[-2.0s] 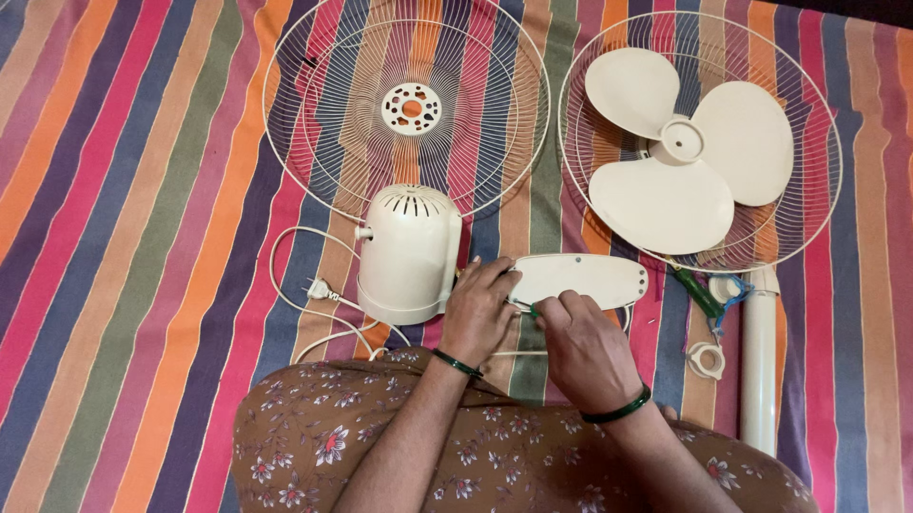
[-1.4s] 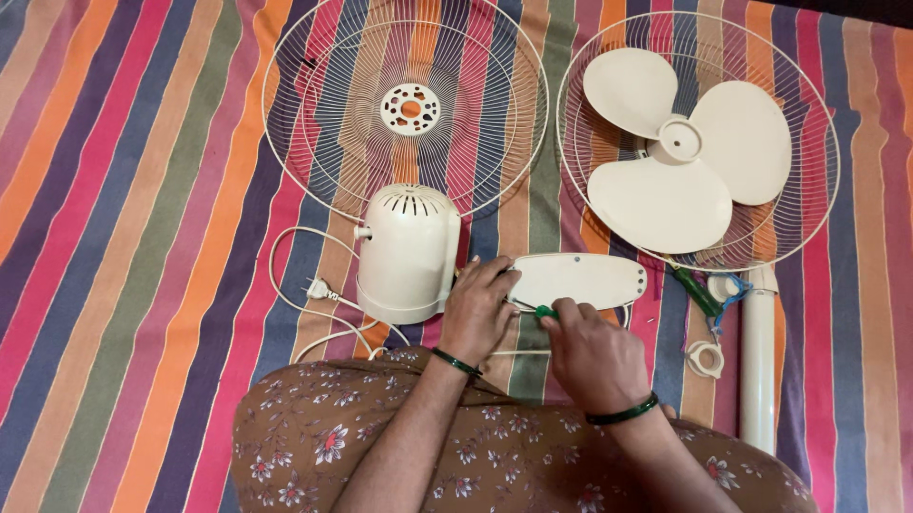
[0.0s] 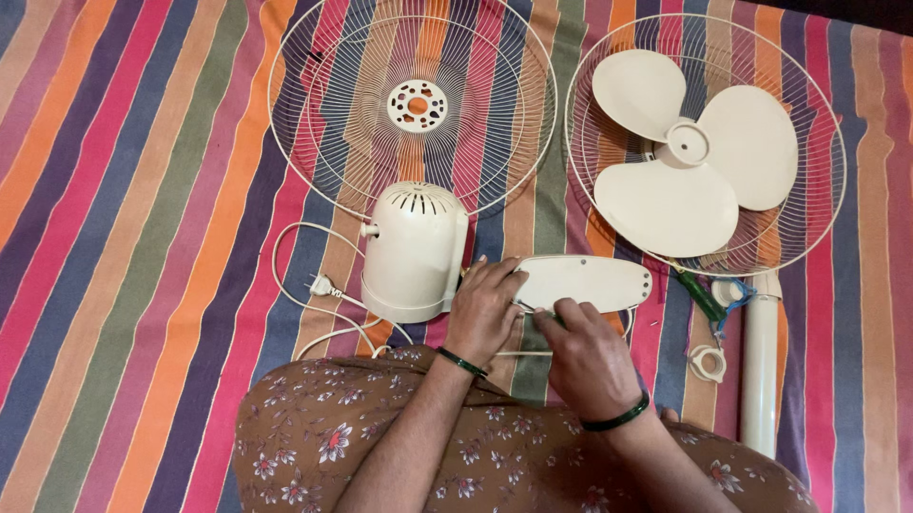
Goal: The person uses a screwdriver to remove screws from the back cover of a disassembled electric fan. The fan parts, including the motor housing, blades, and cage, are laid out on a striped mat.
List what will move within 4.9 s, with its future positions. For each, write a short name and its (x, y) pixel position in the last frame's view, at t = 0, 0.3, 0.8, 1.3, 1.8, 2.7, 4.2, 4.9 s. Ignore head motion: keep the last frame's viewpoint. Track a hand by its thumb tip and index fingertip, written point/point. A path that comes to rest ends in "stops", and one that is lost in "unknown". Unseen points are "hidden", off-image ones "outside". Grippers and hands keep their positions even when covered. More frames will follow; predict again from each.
green-handled screwdriver: (544, 315) (542, 319) (547, 318) (576, 324) (577, 312) (577, 312) (557, 311) (555, 310)
left hand: (521, 306)/(524, 272) (517, 307)/(523, 272) (518, 308)/(524, 274) (520, 301)/(528, 299) (520, 305)/(522, 296) (526, 311)/(526, 278) (522, 301)/(528, 268) (519, 296)/(525, 257)
right hand: (562, 338)/(538, 313) (552, 338)/(548, 314) (562, 342)/(539, 317) (579, 332)/(571, 314) (579, 320)/(574, 299) (579, 321)/(575, 302) (563, 317)/(560, 305) (561, 316)/(558, 303)

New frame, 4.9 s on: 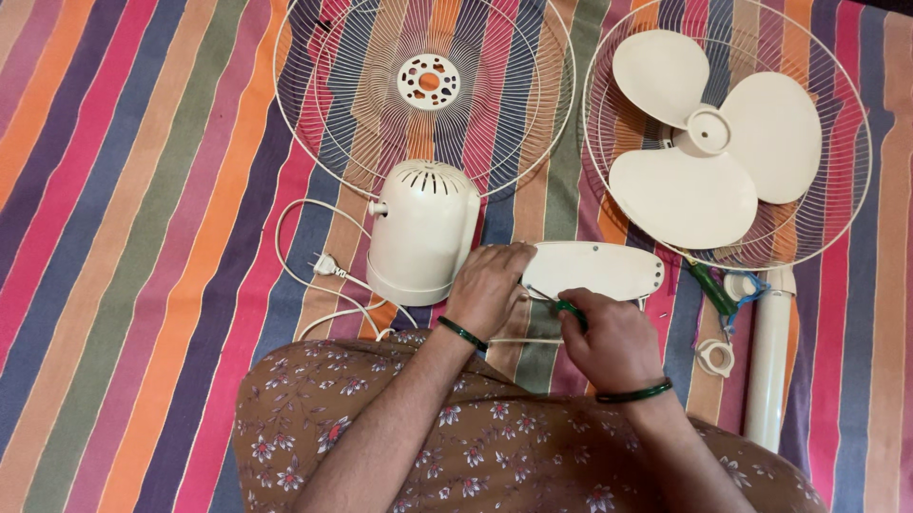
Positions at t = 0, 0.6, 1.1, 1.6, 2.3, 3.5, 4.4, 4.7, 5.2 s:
left hand: (521, 288)/(529, 248) (517, 285)/(527, 246) (513, 279)/(524, 246) (517, 288)/(528, 249) (529, 290)/(534, 289) (530, 288)/(530, 291) (528, 293)/(527, 296) (520, 301)/(533, 288) (526, 295)/(525, 297)
right hand: (565, 311)/(562, 298) (563, 328)/(550, 307) (569, 330)/(552, 290) (560, 324)/(554, 310) (555, 332)/(546, 297) (556, 315)/(550, 303) (559, 322)/(552, 305) (567, 332)/(544, 313) (559, 321)/(559, 293)

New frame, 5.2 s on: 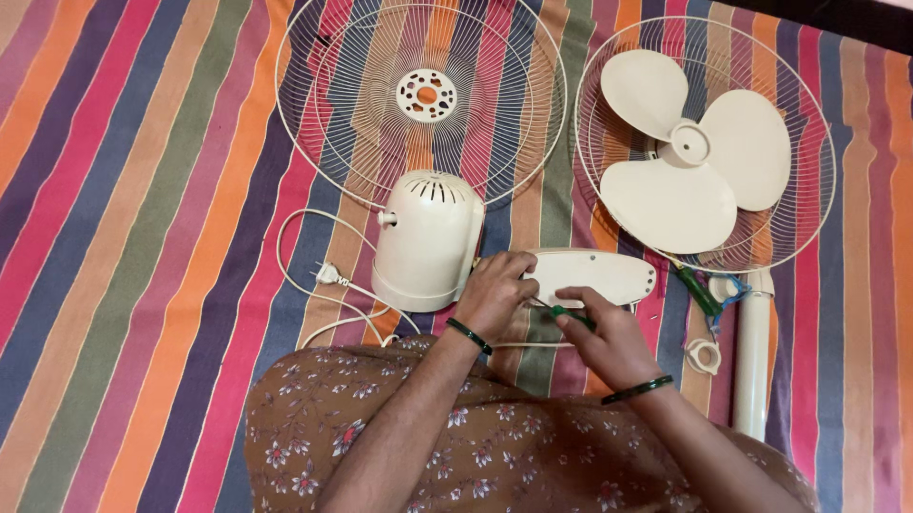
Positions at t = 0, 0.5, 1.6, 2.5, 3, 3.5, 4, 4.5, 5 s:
right hand: (561, 322)/(560, 295) (560, 342)/(549, 326) (551, 338)/(542, 325) (568, 353)/(551, 334) (570, 332)/(569, 314) (568, 345)/(548, 327) (568, 329)/(567, 315) (569, 346)/(547, 317) (561, 327)/(562, 312)

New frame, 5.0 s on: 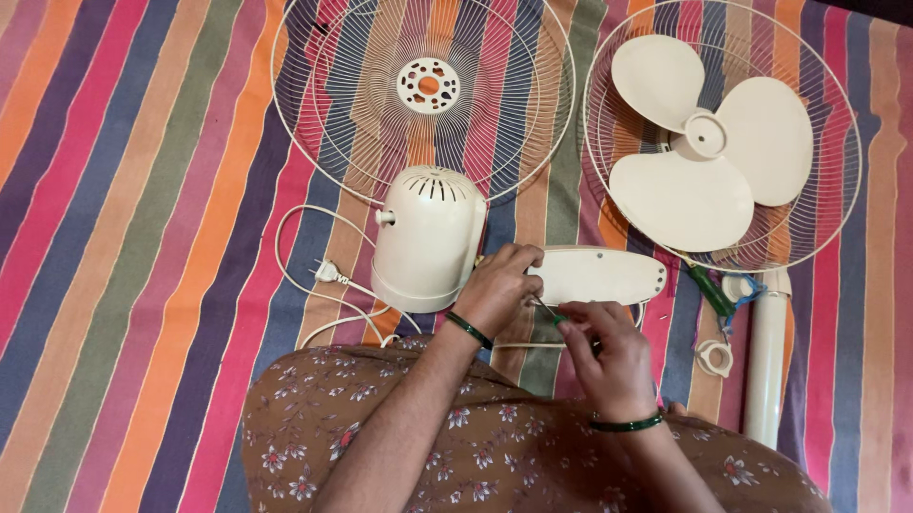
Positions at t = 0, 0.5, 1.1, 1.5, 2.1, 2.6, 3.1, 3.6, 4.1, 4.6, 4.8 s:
green-handled screwdriver: (561, 321) (555, 314) (553, 312) (554, 314) (553, 311) (546, 314) (590, 305) (576, 280) (575, 279) (584, 290) (581, 311)
left hand: (527, 295)/(530, 299) (518, 294)/(539, 284) (526, 294)/(528, 295) (530, 303)/(534, 293) (519, 299)/(530, 292) (520, 297)/(532, 290) (524, 293)/(528, 289) (531, 300)/(531, 290) (532, 298)/(524, 285) (534, 309)/(519, 283) (528, 305)/(527, 274)
right hand: (566, 325)/(567, 310) (561, 325)/(564, 311) (564, 329)/(551, 311) (567, 327)/(562, 310) (565, 322)/(561, 310) (565, 363)/(547, 329) (609, 310)/(603, 293) (591, 294)/(583, 271) (589, 289)/(580, 271) (596, 301)/(587, 288) (588, 319)/(590, 307)

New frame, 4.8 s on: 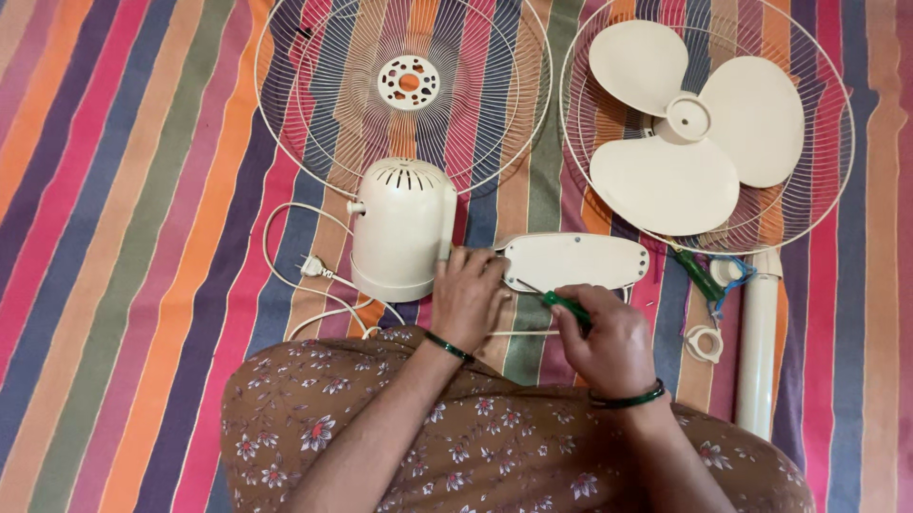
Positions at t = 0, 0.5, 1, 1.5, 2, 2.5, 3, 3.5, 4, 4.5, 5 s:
green-handled screwdriver: (551, 298) (537, 298) (530, 299) (528, 297) (517, 295) (530, 296) stops
left hand: (506, 294)/(504, 263) (502, 286)/(509, 263) (504, 285)/(507, 254) (501, 286)/(505, 248) (505, 287)/(512, 256) (508, 287)/(506, 283) (507, 286)/(511, 271) (509, 286)/(507, 284) (513, 290)/(511, 273) stops
right hand: (558, 305)/(560, 294) (543, 306)/(549, 293) (538, 310)/(540, 296) (539, 316)/(529, 293) (536, 331)/(518, 298) (528, 307)/(531, 274) (547, 311)/(517, 300) (525, 315)/(525, 280) (540, 313)/(523, 302) (536, 325)/(527, 284) (544, 326)/(519, 306)

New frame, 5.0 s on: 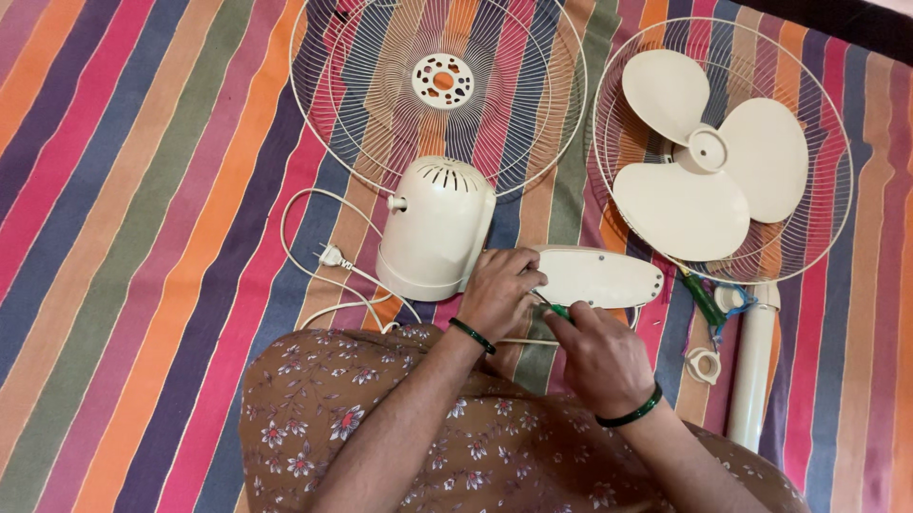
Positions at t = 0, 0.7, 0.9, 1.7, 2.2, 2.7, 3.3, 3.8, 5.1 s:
green-handled screwdriver: (558, 309) (561, 312) (557, 311) (583, 308) (592, 299) (589, 299) (593, 297) (702, 285) (763, 343)
left hand: (533, 300)/(541, 286) (533, 292)/(533, 290) (532, 292)/(533, 290) (542, 290)/(530, 284) (549, 305)/(524, 280) (533, 299)/(531, 286) (546, 298)/(530, 285) (593, 329)/(592, 324) (646, 336)/(647, 329)
right hand: (574, 338)/(550, 316) (567, 324)/(562, 308) (569, 338)/(549, 314) (596, 322)/(586, 310) (601, 309)/(602, 293) (597, 309)/(598, 293) (602, 307)/(603, 291) (716, 299)/(718, 282) (785, 348)/(774, 343)

